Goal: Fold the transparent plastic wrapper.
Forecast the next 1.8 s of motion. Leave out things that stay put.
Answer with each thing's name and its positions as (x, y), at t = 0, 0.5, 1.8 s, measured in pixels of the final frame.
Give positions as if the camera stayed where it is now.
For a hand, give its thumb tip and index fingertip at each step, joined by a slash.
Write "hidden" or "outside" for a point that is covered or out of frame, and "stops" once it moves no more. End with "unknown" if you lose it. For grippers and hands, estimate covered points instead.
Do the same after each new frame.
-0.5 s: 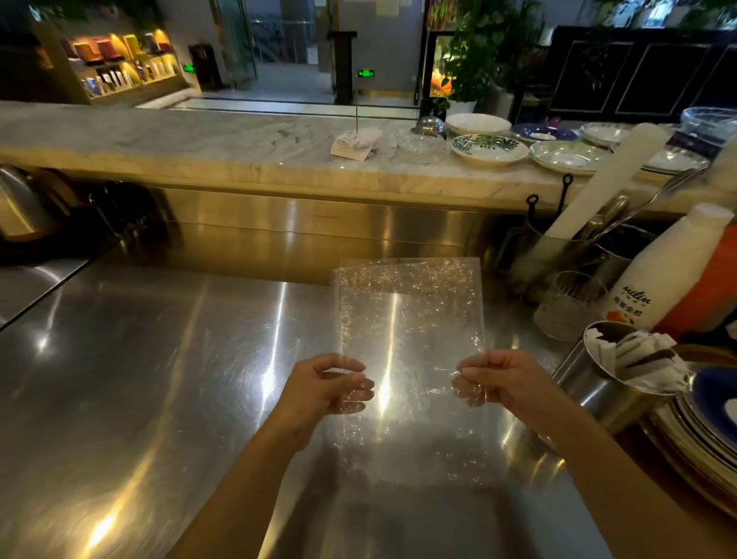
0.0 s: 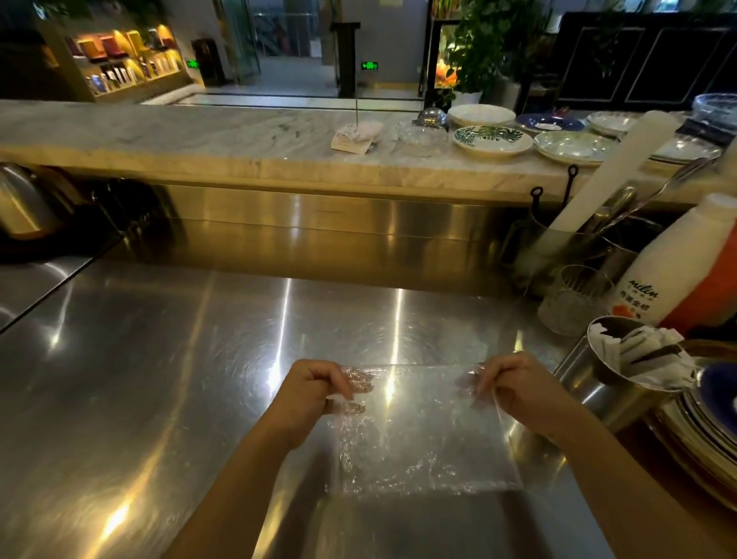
transparent plastic wrapper: (423, 429) (416, 447) (419, 401)
left hand: (335, 398)/(353, 402) (402, 392)/(389, 351) (394, 405)/(388, 376)
right hand: (482, 385)/(476, 389) (463, 384)/(446, 379) (443, 393)/(446, 378)

